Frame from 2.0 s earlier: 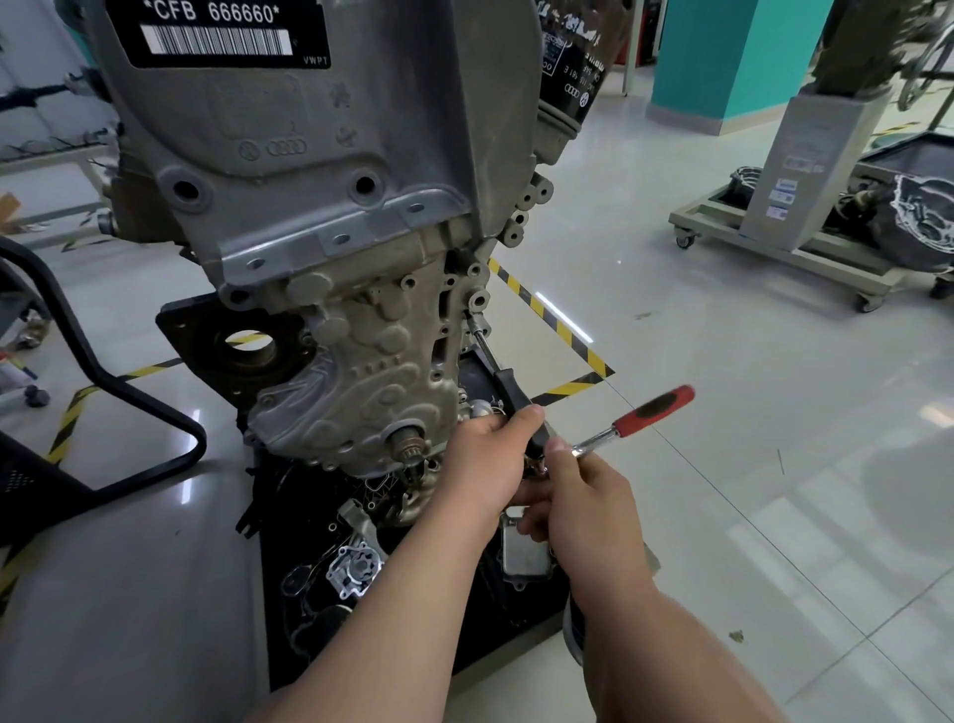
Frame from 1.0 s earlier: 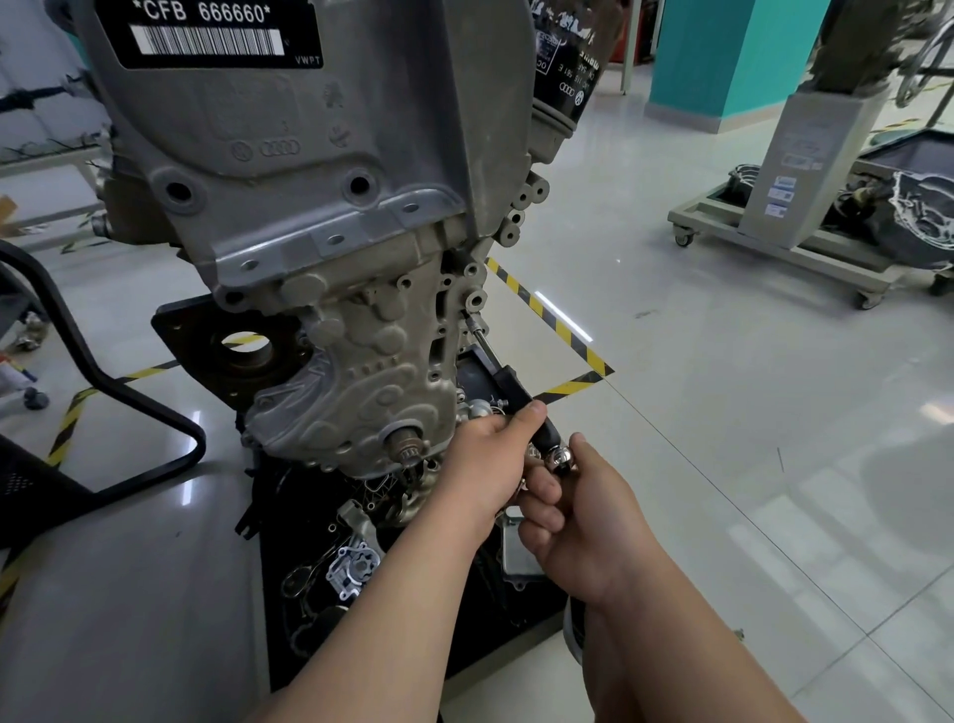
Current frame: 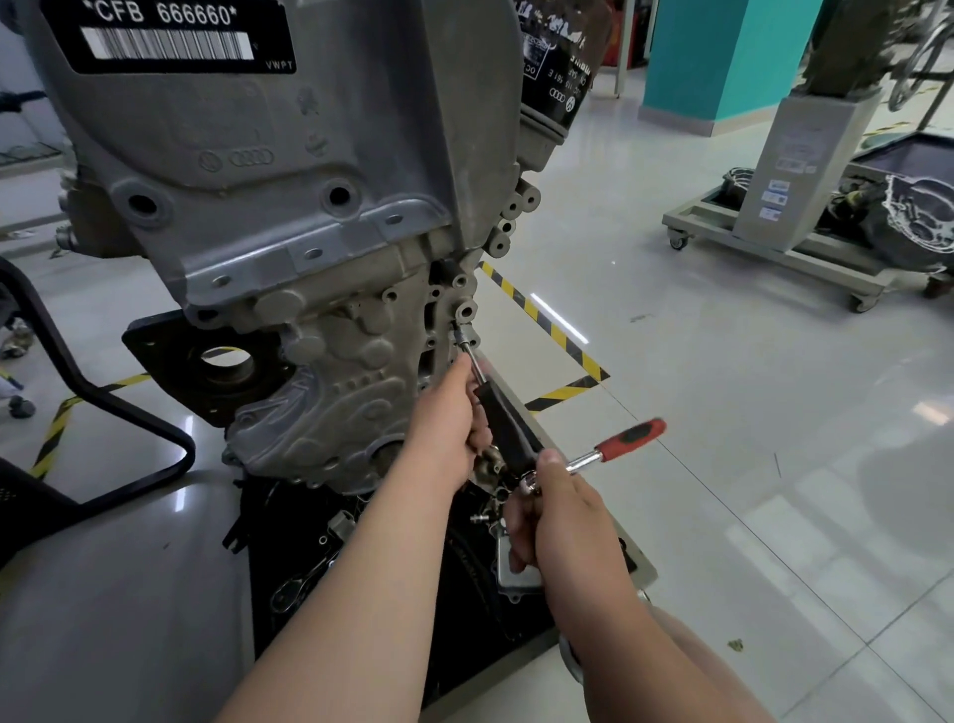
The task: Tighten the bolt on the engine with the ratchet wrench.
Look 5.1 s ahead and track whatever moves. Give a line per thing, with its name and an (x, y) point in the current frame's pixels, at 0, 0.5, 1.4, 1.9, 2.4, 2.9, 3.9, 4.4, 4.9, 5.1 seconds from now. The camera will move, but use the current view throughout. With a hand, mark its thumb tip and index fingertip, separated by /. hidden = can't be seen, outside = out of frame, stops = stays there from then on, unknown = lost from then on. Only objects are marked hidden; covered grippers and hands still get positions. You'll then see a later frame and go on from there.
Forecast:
red-handled ratchet wrench with black extension: (531, 471) (544, 470) (553, 458) (625, 452) (641, 434) (602, 460) (590, 456) (582, 457) (583, 454) (563, 460)
left hand: (466, 357)/(490, 370) (460, 329)/(479, 324) (457, 326)/(477, 331) (463, 328)/(473, 339) (461, 331)/(476, 331) (479, 361)/(504, 357) (477, 358)/(498, 350) (471, 357)/(492, 348) (471, 351)/(493, 351) (473, 349)/(493, 360)
right hand: (544, 452)/(508, 495) (555, 443)/(501, 466) (522, 458)/(535, 444) (571, 445)/(564, 459) (585, 423)/(571, 425) (554, 449)/(537, 451) (543, 444)/(524, 453) (539, 444)/(526, 456) (539, 439)/(524, 457) (547, 426)/(532, 448)

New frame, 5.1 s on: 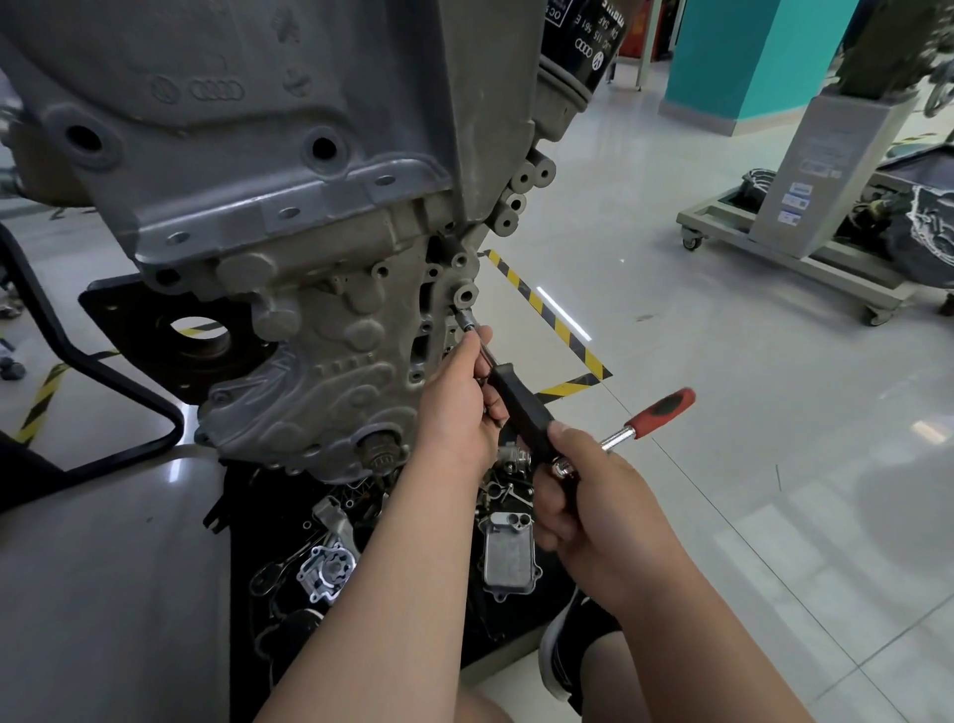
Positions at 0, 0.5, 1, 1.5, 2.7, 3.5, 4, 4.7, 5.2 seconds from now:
red-handled ratchet wrench with black extension: (562, 464) (536, 478) (553, 466) (564, 469) (541, 470) (535, 472) (541, 476) (570, 439) (547, 469)
left hand: (472, 337)/(492, 351) (517, 408)/(525, 450) (532, 406)/(540, 430) (515, 398)/(517, 441) (528, 403)/(526, 444) (519, 402)/(519, 431) (526, 395)/(516, 433) (526, 396)/(521, 434) (534, 394)/(511, 436)
right hand: (547, 426)/(529, 449) (529, 432)/(489, 452) (514, 458)/(536, 428) (534, 459)/(494, 492) (504, 471)/(537, 487) (545, 446)/(495, 492) (554, 440)/(513, 482) (553, 434)/(522, 474) (563, 422)/(522, 455)

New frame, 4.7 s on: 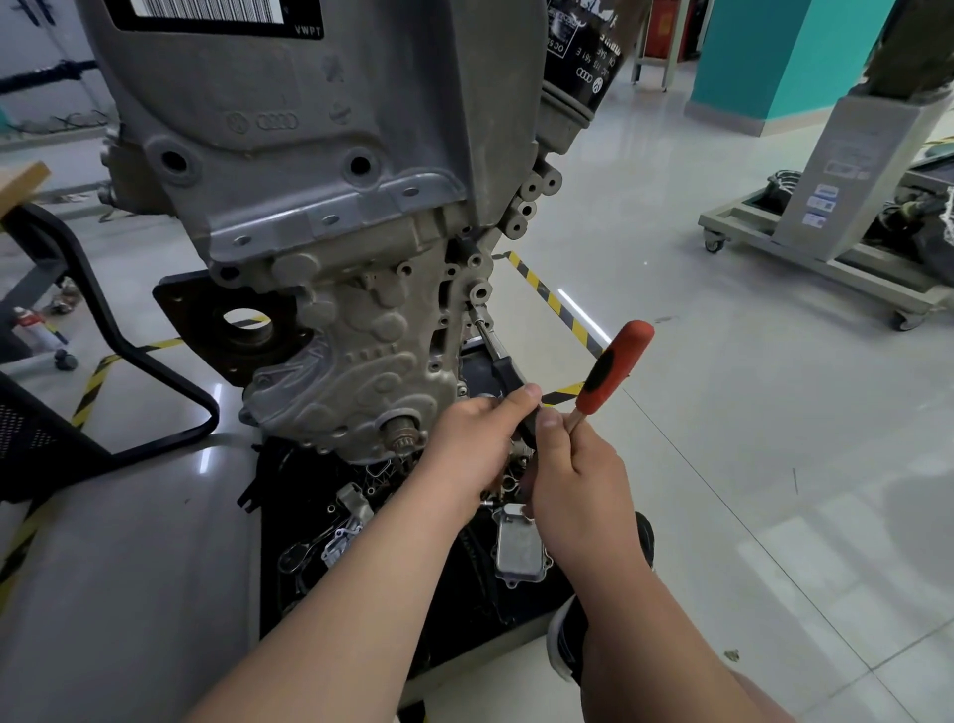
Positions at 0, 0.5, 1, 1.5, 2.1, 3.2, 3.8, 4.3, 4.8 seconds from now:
red-handled ratchet wrench with black extension: (571, 422) (550, 449) (578, 470) (597, 491) (537, 529) (552, 527) (543, 533) (536, 537) (523, 540)
small metal bolt: hidden hidden (460, 455) (386, 528) (341, 528) (332, 488) (332, 473) (332, 461) (333, 457)
left hand: (533, 384)/(529, 420) (540, 382)/(519, 421) (459, 452)/(475, 416) (381, 457)/(395, 467) (334, 522)/(334, 480) (340, 445)/(349, 442) unknown
right hand: (553, 413)/(527, 451) (565, 406)/(526, 435) (581, 437)/(543, 437) (581, 461)/(542, 489) (518, 502)/(486, 547) (529, 496)/(495, 527) unknown

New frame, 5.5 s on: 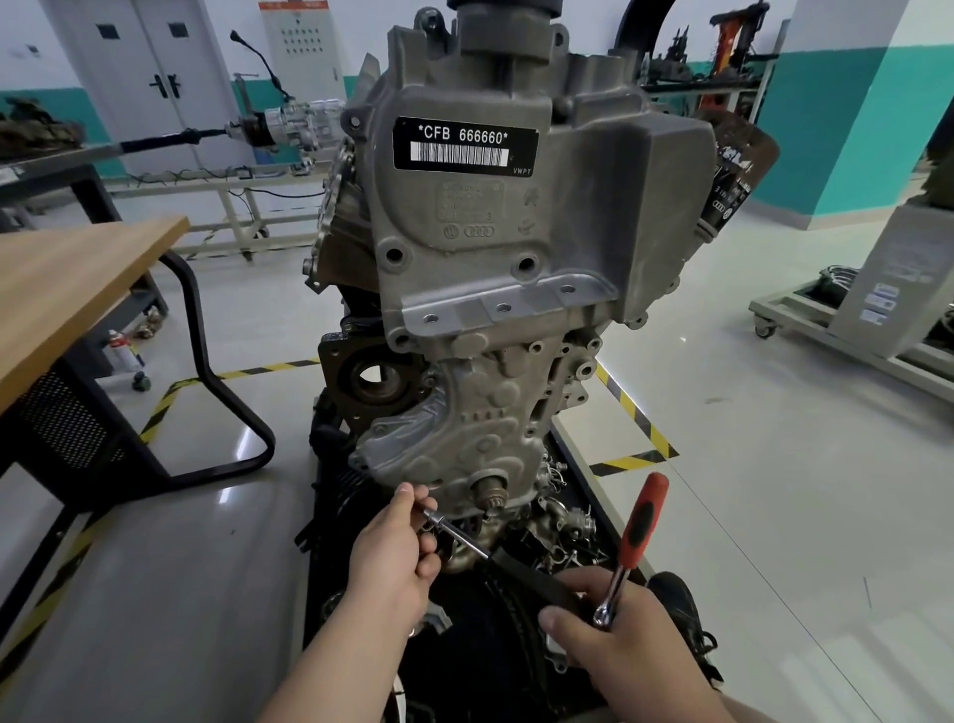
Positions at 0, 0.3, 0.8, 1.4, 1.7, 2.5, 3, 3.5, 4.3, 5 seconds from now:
red-handled ratchet wrench with black extension: (602, 614) (609, 604) (622, 603) (655, 608) (673, 596) (714, 634) (788, 578) (772, 567) (772, 572) (699, 535)
small metal bolt: (420, 510) (424, 502) (428, 494) (475, 487) (457, 504) (499, 535) (576, 479) hidden hidden hidden
left hand: (409, 485)/(430, 490) (410, 475)/(435, 477) (419, 463)/(438, 477) (458, 457)/(481, 466) (441, 475)/(470, 484) (483, 503)/(510, 518) (565, 454)/(591, 471) (551, 416)/(579, 424) (571, 415)/(585, 420) (536, 564)/(539, 585)
right hand: (539, 618)/(540, 606) (553, 591)/(569, 637) (572, 569)/(561, 584) (630, 557)/(628, 547) (614, 570)/(601, 612) (668, 643)/(657, 613) (762, 544)/(727, 566) (731, 549)/(727, 553) (735, 555)/(735, 561) (666, 517)/(666, 515)

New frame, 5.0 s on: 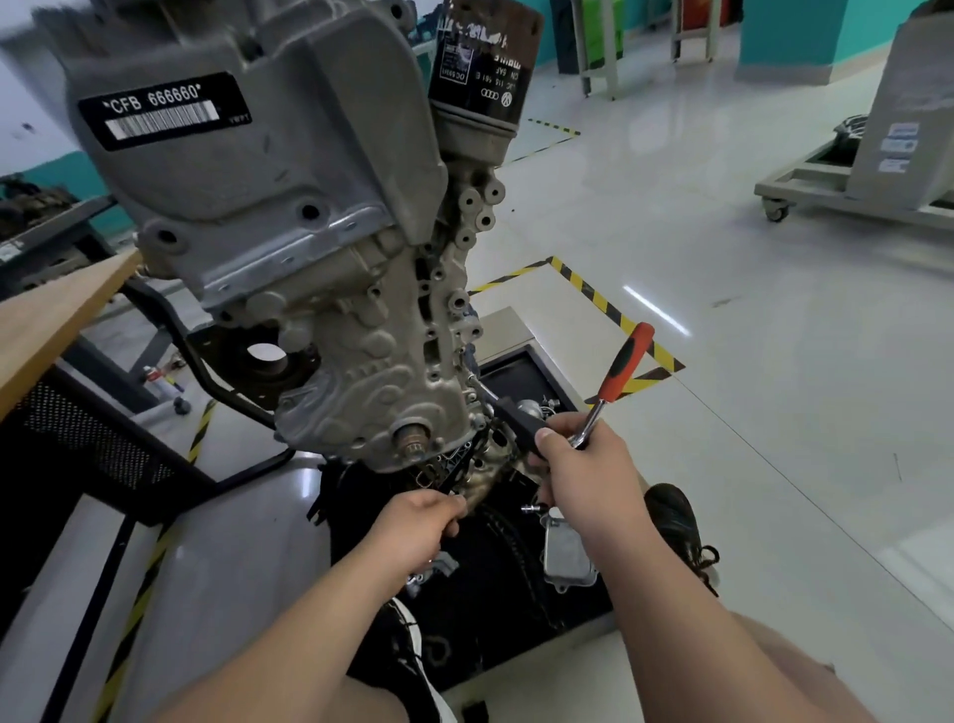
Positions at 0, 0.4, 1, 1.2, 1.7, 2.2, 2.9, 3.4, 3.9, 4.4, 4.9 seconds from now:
red-handled ratchet wrench with black extension: (577, 440) (592, 443) (588, 445) (593, 447) (575, 459) (602, 459) (594, 489) (671, 445) (655, 455) (644, 446) (589, 424)
small metal bolt: hidden hidden hidden (460, 335) (468, 339) (439, 394) (426, 426) (472, 332) hidden hidden hidden
left hand: (457, 497)/(461, 516) (429, 477)/(434, 498) (475, 329)/(473, 338) (464, 316)/(473, 325) (474, 317)/(481, 329) (437, 384)/(451, 386) (427, 412)/(438, 413) (478, 308)/(480, 319) (468, 310)/(460, 316) (470, 392)/(480, 390) (454, 491)/(478, 475)
right hand: (543, 428)/(542, 427) (558, 431)/(558, 429) (553, 442)/(557, 445) (559, 443)/(559, 443) (543, 456)/(544, 458) (564, 455)/(562, 450) (552, 482)/(549, 478) (624, 429)/(623, 425) (611, 441)/(608, 439) (601, 435)/(599, 430) (550, 419)/(551, 414)

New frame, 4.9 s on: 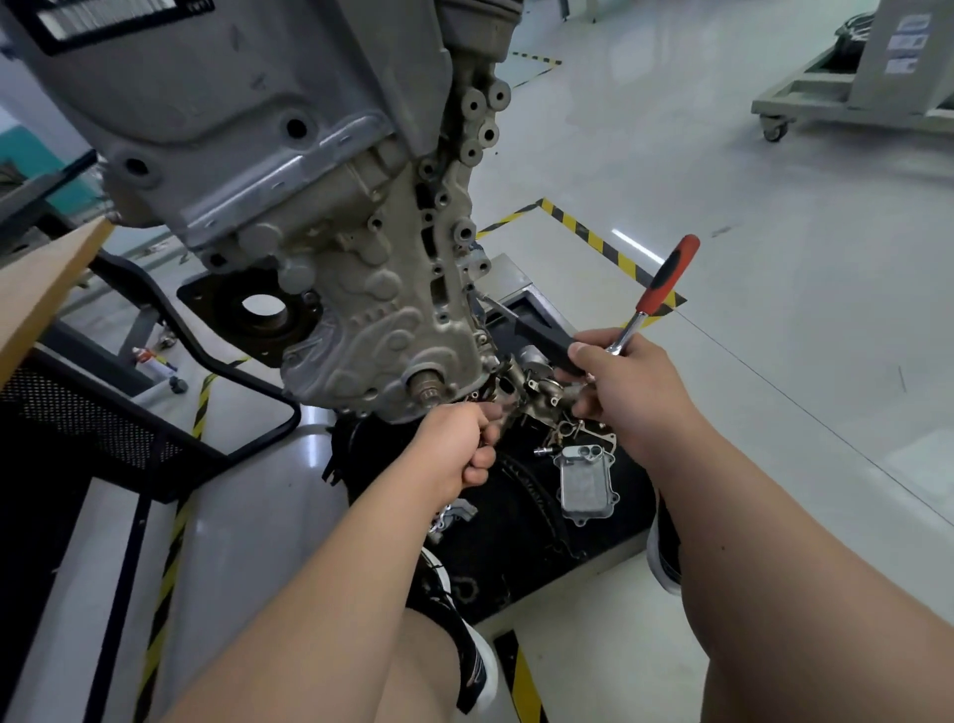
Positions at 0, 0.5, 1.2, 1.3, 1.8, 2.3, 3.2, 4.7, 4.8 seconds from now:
red-handled ratchet wrench with black extension: (614, 349) (594, 369) (607, 416) (603, 416) (594, 425) (568, 444) (557, 453) (469, 507) (477, 508)
left hand: (476, 432)/(499, 415) (449, 446)/(469, 444) (523, 366)/(544, 383) (519, 370)/(538, 385) (514, 371)/(529, 383) (518, 356)/(527, 390) (530, 372)/(524, 406) (353, 445)/(360, 443) (353, 442)/(362, 445)
right hand: (573, 348)/(573, 344) (556, 377)/(556, 371) (564, 409)/(561, 406) (562, 409)/(558, 404) (553, 415)/(550, 412) (562, 413)/(543, 424) (555, 415)/(530, 430) (451, 513)/(407, 522) (454, 512)/(418, 521)

